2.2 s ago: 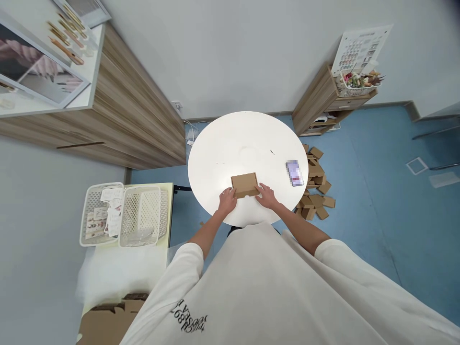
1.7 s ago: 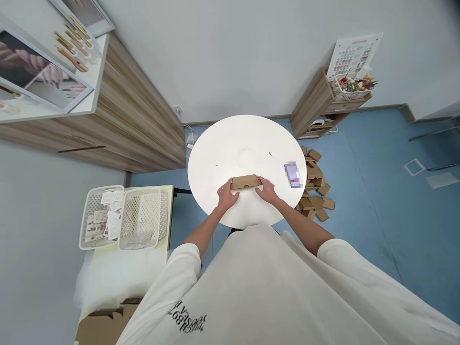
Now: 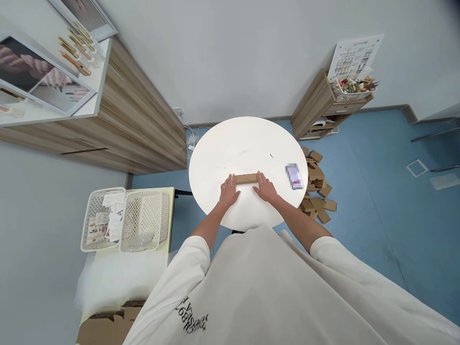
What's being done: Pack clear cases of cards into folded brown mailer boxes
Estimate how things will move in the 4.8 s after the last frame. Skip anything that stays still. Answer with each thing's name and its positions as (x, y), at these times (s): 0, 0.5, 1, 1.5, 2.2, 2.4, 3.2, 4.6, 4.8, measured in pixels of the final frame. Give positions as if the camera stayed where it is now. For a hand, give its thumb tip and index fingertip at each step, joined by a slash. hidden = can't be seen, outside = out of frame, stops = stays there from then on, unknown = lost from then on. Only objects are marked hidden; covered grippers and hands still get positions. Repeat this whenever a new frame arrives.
brown cardboard mailer box: (247, 178) (246, 178) (247, 183) (246, 192) (253, 188) (264, 185) (333, 178) (318, 186) (318, 186)
left hand: (240, 190)/(236, 176) (236, 187)/(234, 173) (236, 190)/(236, 184) (232, 205)/(235, 200) (245, 202)/(244, 194) (258, 200)/(258, 192) (341, 194)/(340, 181) (273, 200)/(273, 191) (257, 204)/(256, 194)
right hand: (254, 186)/(257, 173) (253, 183)/(257, 171) (256, 186)/(256, 181) (255, 203)/(254, 197) (263, 200)/(264, 195) (278, 200)/(277, 194) (353, 199)/(362, 190) (287, 194)/(283, 187) (270, 196)/(267, 189)

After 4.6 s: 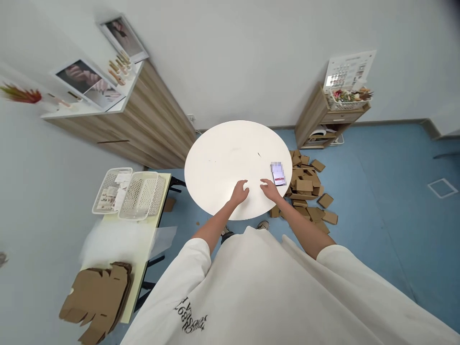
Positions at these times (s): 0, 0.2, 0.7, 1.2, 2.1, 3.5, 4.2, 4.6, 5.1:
clear hinged plastic case: hidden hidden hidden hidden (128, 213) (191, 184) (233, 185) stops
left hand: (247, 189)/(248, 181) (232, 190)/(233, 182) (189, 193)/(191, 186) (165, 200)/(166, 194) (124, 218)/(127, 212) (187, 189)/(191, 179) (230, 193)/(233, 185) (228, 194)/(229, 186) (229, 190)/(228, 184)
right hand: (262, 185)/(260, 180) (246, 185)/(245, 180) (200, 189)/(200, 185) (177, 193)/(174, 191) (139, 213)/(137, 210) (200, 182)/(199, 180) (239, 189)/(239, 180) stops

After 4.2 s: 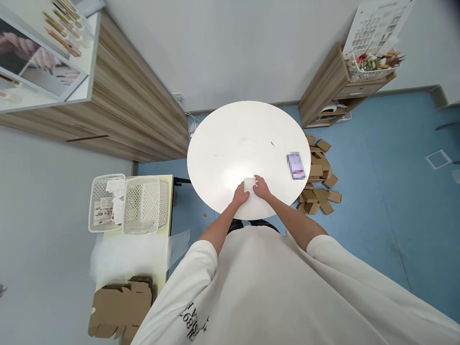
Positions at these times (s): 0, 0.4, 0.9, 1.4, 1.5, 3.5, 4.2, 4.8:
clear hinged plastic case: (249, 184) (249, 183) (248, 182) (246, 181) (246, 181) (246, 179) (246, 175) (246, 172)
left hand: (248, 193)/(249, 184) (245, 194)/(244, 184) (245, 190)/(243, 182) (244, 192)/(241, 184) (244, 191)/(241, 183) (242, 190)/(239, 181) (244, 187)/(243, 179) (232, 188)/(231, 182)
right hand: (256, 187)/(254, 176) (259, 191)/(256, 181) (258, 188)/(255, 180) (253, 189)/(251, 180) (254, 188)/(251, 180) (255, 177)/(251, 171) (253, 184)/(250, 178) (247, 179)/(242, 175)

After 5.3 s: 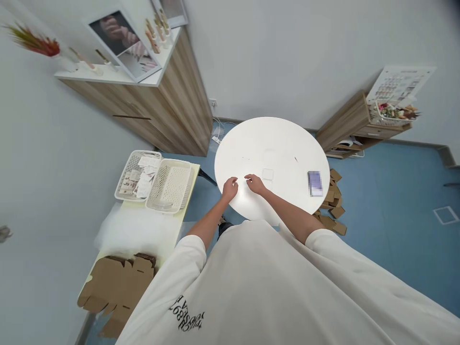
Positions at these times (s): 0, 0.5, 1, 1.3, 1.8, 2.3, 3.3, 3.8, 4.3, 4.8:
small white nail card: hidden hidden hidden hidden (137, 173) (151, 168) (260, 175) (271, 185) (269, 184) (268, 184)
left hand: (236, 184)/(238, 179) (175, 181)/(179, 175) (143, 179)/(144, 174) (148, 177)/(148, 172) (137, 180)/(138, 175) (145, 173)/(147, 169) (253, 177)/(253, 178) (263, 188)/(264, 187) (262, 191)/(261, 184) (262, 188)/(261, 182)
right hand: (249, 181)/(244, 178) (189, 175)/(185, 174) (160, 173)/(155, 173) (159, 172)/(155, 172) (160, 174)/(156, 174) (165, 173)/(160, 160) (266, 176)/(263, 177) (277, 188)/(276, 185) stops

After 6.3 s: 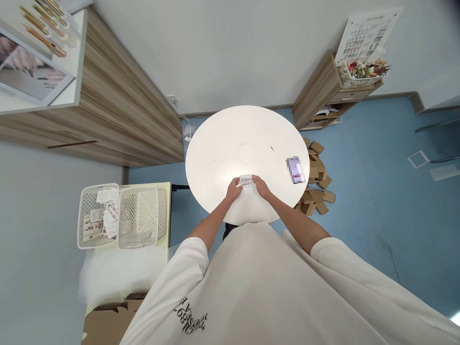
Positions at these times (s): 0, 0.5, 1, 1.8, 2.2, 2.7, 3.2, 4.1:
clear hinged plastic case: (245, 180) (246, 181) (245, 182) (219, 182) stops
small white nail card: (245, 181) (246, 181) (246, 182) (219, 182) stops
left hand: (242, 188)/(241, 179) (239, 199)/(244, 187) (239, 202)/(244, 190) (212, 203)/(218, 189) (211, 210)/(216, 195) (220, 242)/(219, 227) (194, 275)/(191, 260) (152, 283)/(151, 269)
right hand: (254, 177)/(250, 177) (252, 195)/(250, 185) (252, 197)/(250, 186) (223, 200)/(223, 187) (228, 204)/(227, 193) (233, 230)/(229, 219) (208, 256)/(205, 245) (162, 276)/(162, 265)

